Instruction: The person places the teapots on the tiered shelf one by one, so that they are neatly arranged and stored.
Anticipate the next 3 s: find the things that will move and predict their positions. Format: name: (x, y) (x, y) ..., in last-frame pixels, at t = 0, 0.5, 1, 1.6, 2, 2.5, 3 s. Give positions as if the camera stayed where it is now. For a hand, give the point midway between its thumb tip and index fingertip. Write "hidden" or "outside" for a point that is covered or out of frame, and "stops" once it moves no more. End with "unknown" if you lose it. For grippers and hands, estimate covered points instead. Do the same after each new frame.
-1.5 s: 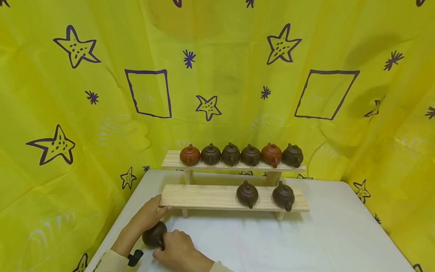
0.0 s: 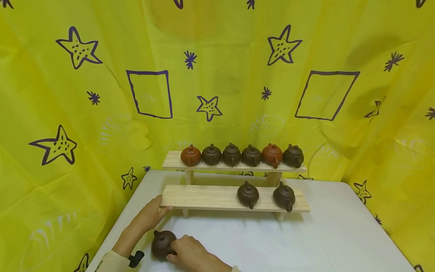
dark brown clay teapot: (164, 244) (179, 237) (195, 210) (208, 198) (209, 194) stops
right hand: (174, 261) (191, 255) (203, 228) (215, 212) (215, 207) (211, 206) (207, 205)

